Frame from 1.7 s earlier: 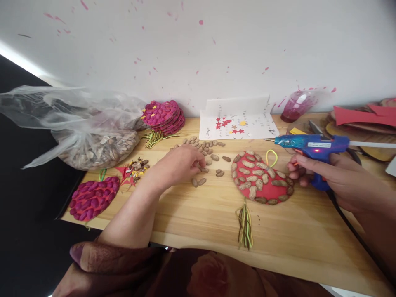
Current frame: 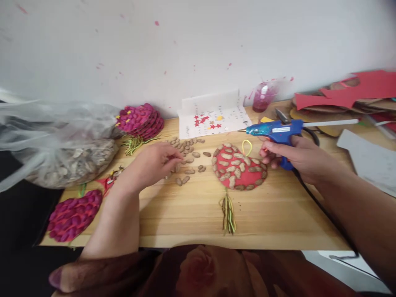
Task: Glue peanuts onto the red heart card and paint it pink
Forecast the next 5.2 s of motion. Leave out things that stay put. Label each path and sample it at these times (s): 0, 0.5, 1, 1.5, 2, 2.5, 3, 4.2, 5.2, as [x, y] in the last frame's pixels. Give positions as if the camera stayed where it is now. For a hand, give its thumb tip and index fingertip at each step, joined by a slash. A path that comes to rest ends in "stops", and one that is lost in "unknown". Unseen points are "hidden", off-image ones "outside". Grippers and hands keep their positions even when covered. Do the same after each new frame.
left hand: [179, 159]/[179, 164] [193, 163]/[193, 166] [250, 169]/[251, 173] [251, 172]/[251, 177] [247, 172]/[248, 172] [241, 170]/[246, 174] [248, 173]/[250, 177] [166, 162]/[166, 161] [167, 158]/[167, 158]

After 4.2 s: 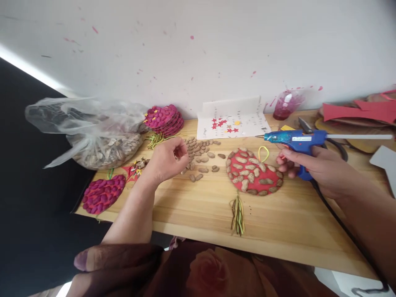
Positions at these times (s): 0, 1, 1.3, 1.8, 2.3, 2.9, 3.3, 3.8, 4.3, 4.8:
left hand: [185, 157]/[185, 157] [185, 155]/[186, 154] [184, 151]/[183, 150] [192, 151]/[193, 151] [191, 149]/[196, 150] [195, 149]/[196, 149] [196, 149]/[196, 151] [193, 146]/[193, 147] [192, 149]/[194, 150] [196, 150]/[196, 151]

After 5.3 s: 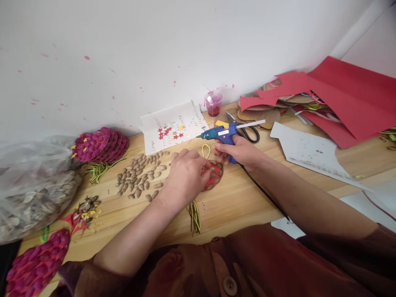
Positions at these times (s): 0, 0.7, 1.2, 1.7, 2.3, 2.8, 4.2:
tan peanut shell: hidden hidden hidden hidden [183, 174] [177, 205] [170, 204]
left hand: [209, 168]/[209, 169] [211, 168]/[210, 171] [204, 167]/[206, 169] [211, 167]/[213, 166] [182, 176]/[181, 179] [175, 204]/[177, 206] [156, 191]/[156, 200]

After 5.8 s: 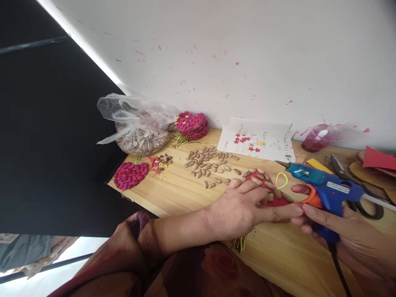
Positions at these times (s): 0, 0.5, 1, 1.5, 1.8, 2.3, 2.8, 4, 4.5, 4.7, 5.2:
blue hot glue gun: hidden [333, 192] [335, 194] [343, 188] [348, 185] [335, 184] [335, 183] hidden hidden hidden [326, 180]
left hand: [269, 213]/[297, 210] [263, 209]/[301, 215] [266, 214]/[303, 220] [265, 202]/[266, 197] [204, 144]/[202, 148] [212, 154]/[216, 155] [208, 152]/[210, 154] [190, 145]/[191, 148] [189, 152]/[192, 152] [188, 150]/[190, 151] [195, 150]/[194, 153]

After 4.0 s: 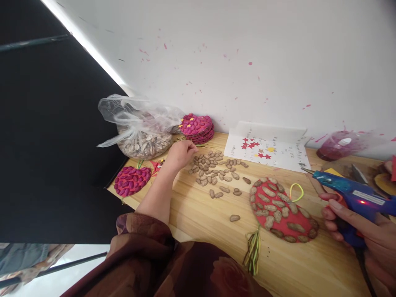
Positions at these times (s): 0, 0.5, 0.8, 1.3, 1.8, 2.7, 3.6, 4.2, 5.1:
blue hot glue gun: hidden hidden hidden [355, 196] [356, 197] hidden [368, 199] [356, 194] [356, 196]
left hand: [195, 150]/[196, 153] [193, 157]/[197, 157] [193, 155]/[194, 156] [200, 156]/[199, 158] [200, 161]/[204, 160] [199, 160]/[203, 161] [203, 159]/[202, 160] [199, 154]/[198, 156] [204, 160]/[209, 162]

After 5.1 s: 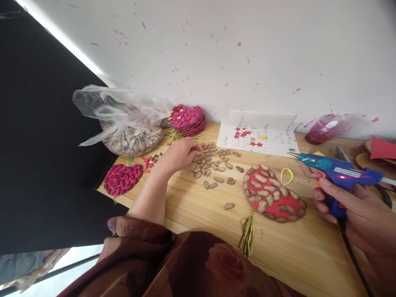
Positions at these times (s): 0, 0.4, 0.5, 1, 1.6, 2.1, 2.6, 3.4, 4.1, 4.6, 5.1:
left hand: [197, 152]/[202, 154] [200, 162]/[196, 166] [198, 165]/[199, 168] [225, 182]/[227, 183] [223, 180]/[228, 186] [225, 181]/[226, 184] [227, 182]/[228, 187] [289, 194]/[282, 199] [290, 197]/[286, 200] [279, 189]/[279, 192] [291, 198]/[289, 200]

